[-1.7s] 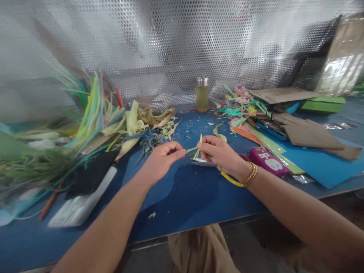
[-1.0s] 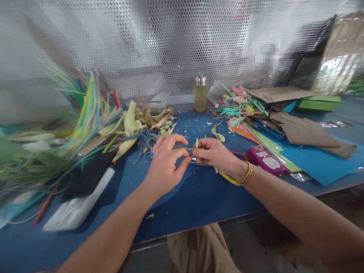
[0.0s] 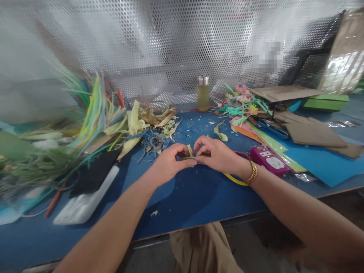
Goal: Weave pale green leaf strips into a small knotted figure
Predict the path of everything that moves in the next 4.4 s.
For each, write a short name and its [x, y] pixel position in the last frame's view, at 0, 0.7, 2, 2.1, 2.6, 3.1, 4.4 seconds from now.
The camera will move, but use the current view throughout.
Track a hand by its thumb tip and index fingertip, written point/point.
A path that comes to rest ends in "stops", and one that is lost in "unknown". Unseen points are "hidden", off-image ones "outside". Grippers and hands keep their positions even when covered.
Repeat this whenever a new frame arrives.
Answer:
knotted pale green leaf strips: [191, 154] [190, 157] [193, 157] [193, 157] [192, 158] [194, 158] [190, 144]
left hand: [197, 162]/[192, 160] [193, 161]/[189, 158] [195, 156]/[191, 156] [195, 157]/[191, 156] [196, 154]/[194, 159] [199, 159]/[198, 163] [189, 147]/[191, 142]
right hand: [196, 161]/[196, 153] [199, 156]/[201, 152] [194, 148]/[194, 151] [192, 152]/[192, 153] [191, 149]/[196, 153] [193, 145]/[198, 149] [192, 153]/[198, 160]

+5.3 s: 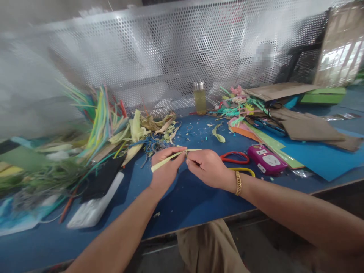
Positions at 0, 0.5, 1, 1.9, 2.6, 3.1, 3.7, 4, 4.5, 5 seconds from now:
left hand: [186, 153]/[187, 151] [187, 152]/[186, 148] [190, 154]/[188, 149] [188, 157]/[186, 156] [190, 155]/[191, 155] [191, 156]/[191, 157] [185, 149]/[177, 148] [186, 150]/[181, 150] [190, 155]/[186, 150] [192, 155]/[188, 146]
right hand: [191, 162]/[200, 168] [192, 152]/[196, 150] [195, 154]/[195, 157] [196, 154]/[197, 158] [187, 165]/[185, 167] [188, 173]/[184, 176] [196, 149]/[192, 145] [190, 156]/[185, 158] [194, 144]/[195, 147] [193, 146]/[196, 147]

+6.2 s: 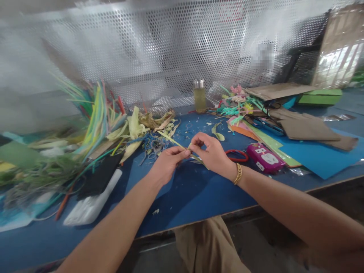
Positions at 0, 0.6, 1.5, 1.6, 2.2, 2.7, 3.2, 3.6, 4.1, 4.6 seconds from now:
knotted pale green leaf strips: [188, 151] [186, 150] [179, 142] [176, 141] [174, 146] stops
left hand: [191, 152]/[189, 155] [194, 153]/[189, 154] [183, 145]/[184, 145] [179, 142]/[179, 143] [179, 143]/[181, 147] [182, 145]/[181, 145] [184, 150]/[184, 152] [180, 146]/[181, 149] [179, 147]/[179, 150] [179, 144]/[181, 144]
right hand: [192, 146]/[193, 149] [187, 148]/[189, 150] [183, 135]/[179, 131] [182, 130]/[180, 129] [177, 141]/[178, 142] [180, 139]/[182, 142] [177, 143]/[180, 144] [179, 142]/[182, 134] [178, 143]/[180, 139] [177, 141]/[181, 145]

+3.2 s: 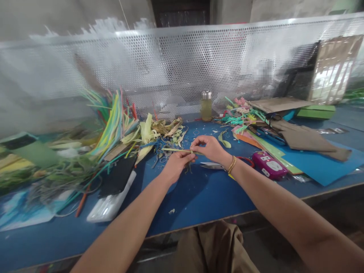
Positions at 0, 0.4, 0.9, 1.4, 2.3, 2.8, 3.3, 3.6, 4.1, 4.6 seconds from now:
left hand: [197, 155]/[197, 157] [193, 151]/[194, 154] [192, 152]/[191, 154] [193, 149]/[193, 149] [196, 156]/[193, 154] [197, 156]/[195, 156] [193, 152]/[190, 148] [195, 154]/[190, 152] [192, 155]/[189, 156] [193, 154]/[187, 147]
right hand: [191, 148]/[193, 149] [192, 147]/[194, 141] [192, 148]/[193, 145] [190, 146]/[193, 150] [192, 147]/[194, 148] [192, 147]/[194, 148] [192, 151]/[194, 153] [194, 153]/[193, 153] [195, 154]/[196, 155] [196, 150]/[197, 153]

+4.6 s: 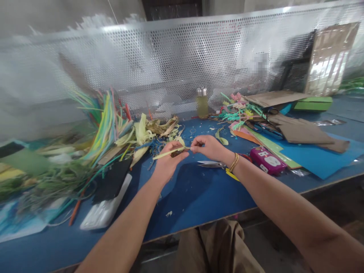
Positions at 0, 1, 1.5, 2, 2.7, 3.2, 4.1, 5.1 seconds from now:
left hand: [188, 153]/[183, 147] [186, 153]/[182, 149] [188, 153]/[186, 151] [177, 145]/[165, 134] [183, 153]/[184, 159] [185, 153]/[185, 157] [187, 155]/[186, 149] [187, 156]/[185, 152]
right hand: [191, 150]/[193, 152] [191, 151]/[187, 148] [188, 149]/[193, 149] [189, 151]/[190, 145] [189, 151]/[188, 151] [190, 151]/[190, 154] stops

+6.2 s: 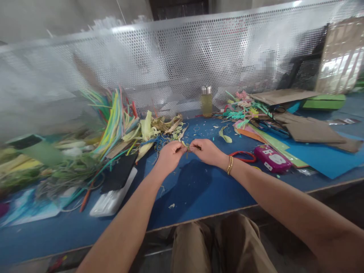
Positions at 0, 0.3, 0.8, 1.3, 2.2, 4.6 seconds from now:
knotted pale green leaf strips: [187, 148] [187, 149] [190, 149] [189, 151] [192, 140] [189, 146]
left hand: [187, 149]/[183, 156] [187, 151]/[185, 157] [187, 154]/[186, 160] [188, 154]/[186, 159] [173, 142]/[170, 133] unknown
right hand: [191, 149]/[192, 153] [191, 151]/[192, 156] [194, 154]/[193, 158] [194, 154]/[194, 158] [194, 141]/[195, 146] [193, 147]/[193, 151]

